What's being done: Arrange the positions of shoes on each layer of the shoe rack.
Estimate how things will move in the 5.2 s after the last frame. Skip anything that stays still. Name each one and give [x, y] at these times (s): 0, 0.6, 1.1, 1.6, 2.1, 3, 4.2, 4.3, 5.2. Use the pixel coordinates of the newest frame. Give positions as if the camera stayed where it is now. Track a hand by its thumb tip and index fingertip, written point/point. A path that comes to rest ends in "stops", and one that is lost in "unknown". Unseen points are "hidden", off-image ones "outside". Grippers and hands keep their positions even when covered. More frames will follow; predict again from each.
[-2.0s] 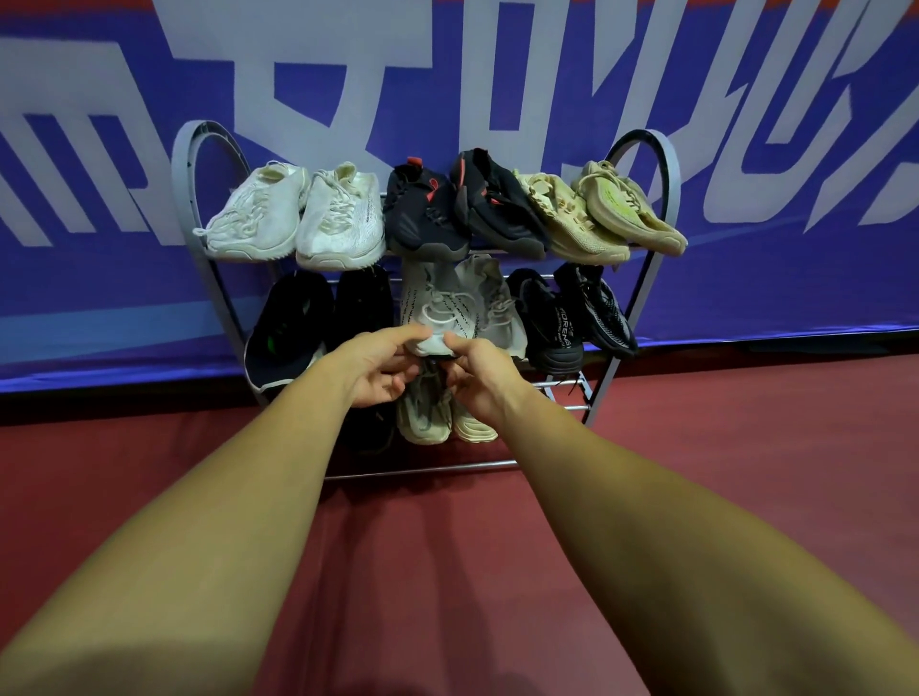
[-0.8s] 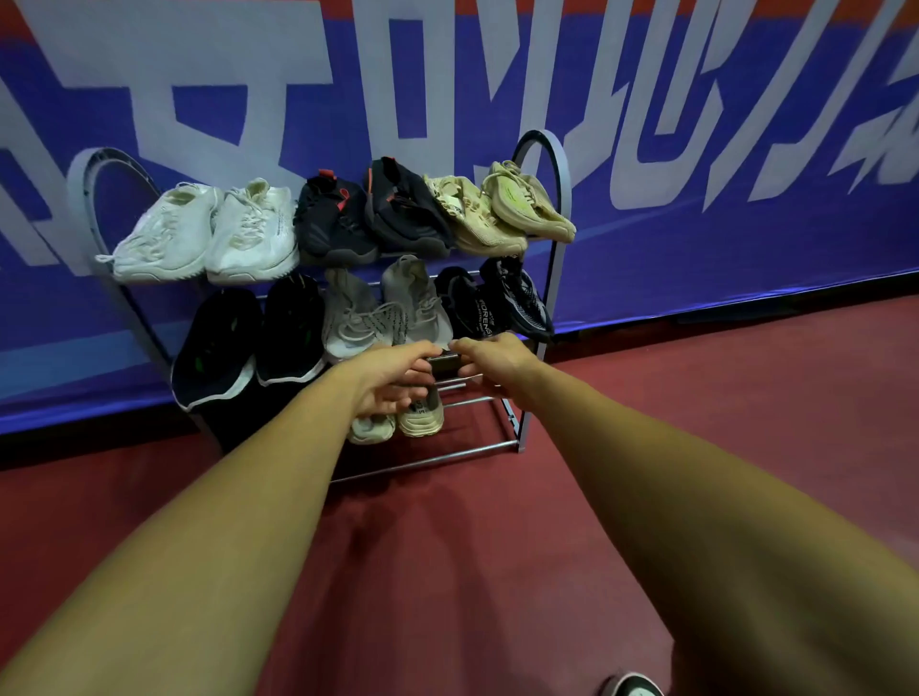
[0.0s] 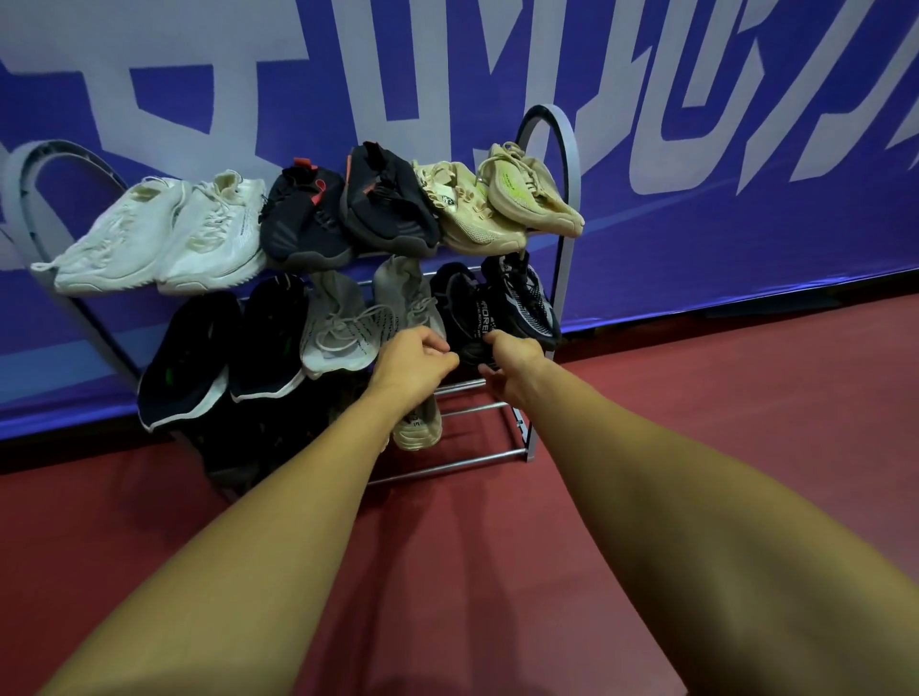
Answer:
black sneaker with gray patterns: [464, 313] [434, 315] [405, 348] [423, 316] [432, 323] [453, 299] stops
left hand: [454, 357]/[451, 354] [437, 320]/[436, 333] [365, 337]/[381, 360] [370, 311]/[364, 315] [345, 290]/[346, 303] [469, 330]/[459, 339] [461, 348]/[461, 357] [451, 353]/[451, 365] [393, 442]/[384, 444]
right hand: [484, 338]/[486, 349] [453, 349]/[457, 364] [464, 305]/[460, 322] [489, 306]/[481, 321] [522, 335]/[516, 332] [501, 350]/[498, 338] [482, 338]/[491, 337] [480, 334]/[487, 343] [417, 408]/[435, 419]

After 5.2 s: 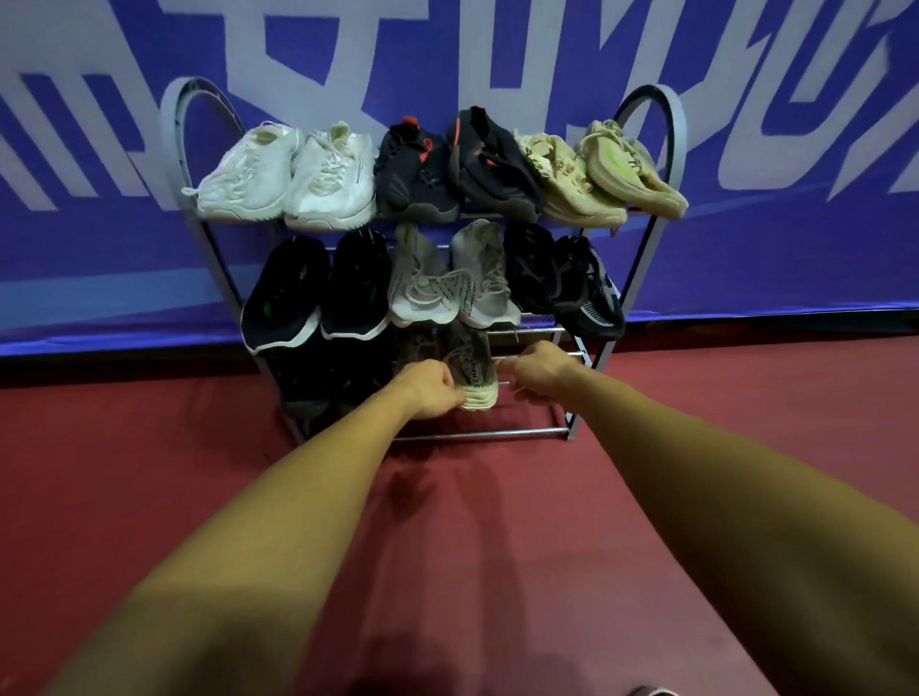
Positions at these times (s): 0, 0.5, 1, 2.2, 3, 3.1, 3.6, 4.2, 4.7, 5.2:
beige sneaker with gray stripes: [471, 369] [471, 369] [473, 361] [481, 424] [482, 362] [483, 362] [475, 362] [476, 369] [460, 358] [460, 358]
left hand: [464, 395]/[454, 397] [472, 392]/[465, 383] [445, 384]/[445, 380] [435, 427]/[428, 425] [472, 377]/[466, 380] [478, 377]/[466, 386] [464, 394]/[456, 382] [441, 393]/[448, 389] [395, 414]/[394, 411] [305, 418]/[287, 422]
right hand: [491, 366]/[504, 380] [477, 384]/[488, 399] [486, 388]/[485, 385] [548, 394]/[552, 391] [498, 396]/[498, 399] [502, 398]/[503, 397] [502, 393]/[503, 391] [500, 366]/[501, 366] [436, 391]/[440, 394] [346, 401]/[356, 405]

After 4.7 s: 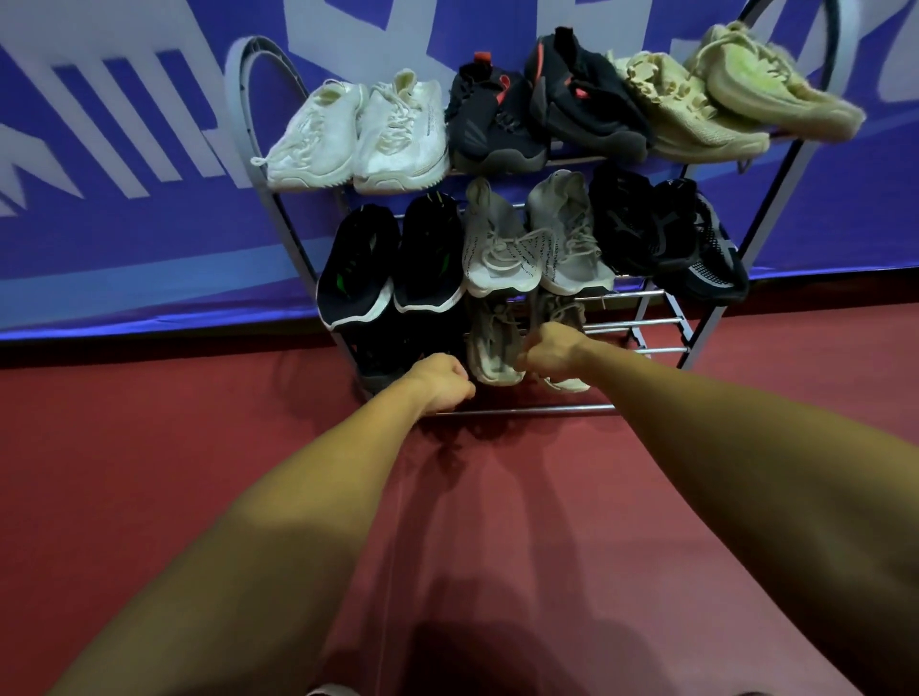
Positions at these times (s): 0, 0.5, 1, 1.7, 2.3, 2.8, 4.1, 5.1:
black sneaker with dark gray sole: [378, 357] [378, 357] [376, 357] [355, 366] [397, 371] [434, 350] [377, 361] [375, 359]
left hand: [474, 390]/[473, 387] [382, 393]/[365, 396] [379, 371]/[377, 384] [336, 388]/[340, 392] [332, 405]/[341, 414] [358, 333]/[367, 369] [370, 388]/[366, 383] [384, 373]/[377, 377]
right hand: [516, 365]/[520, 368] [422, 376]/[432, 380] [399, 376]/[407, 384] [426, 348]/[438, 353] [467, 311]/[473, 335] [511, 328]/[511, 340] [403, 366]/[404, 362] [503, 375]/[500, 372]

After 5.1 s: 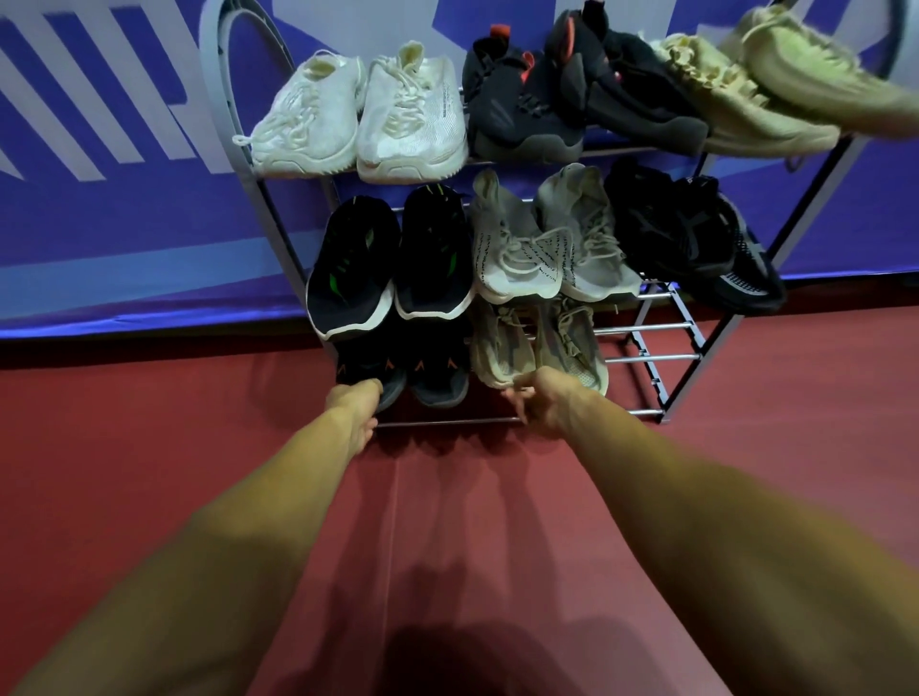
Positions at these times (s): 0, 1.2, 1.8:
right hand: [511, 386]/[507, 383] [461, 395]/[453, 384] [477, 390]/[478, 383]

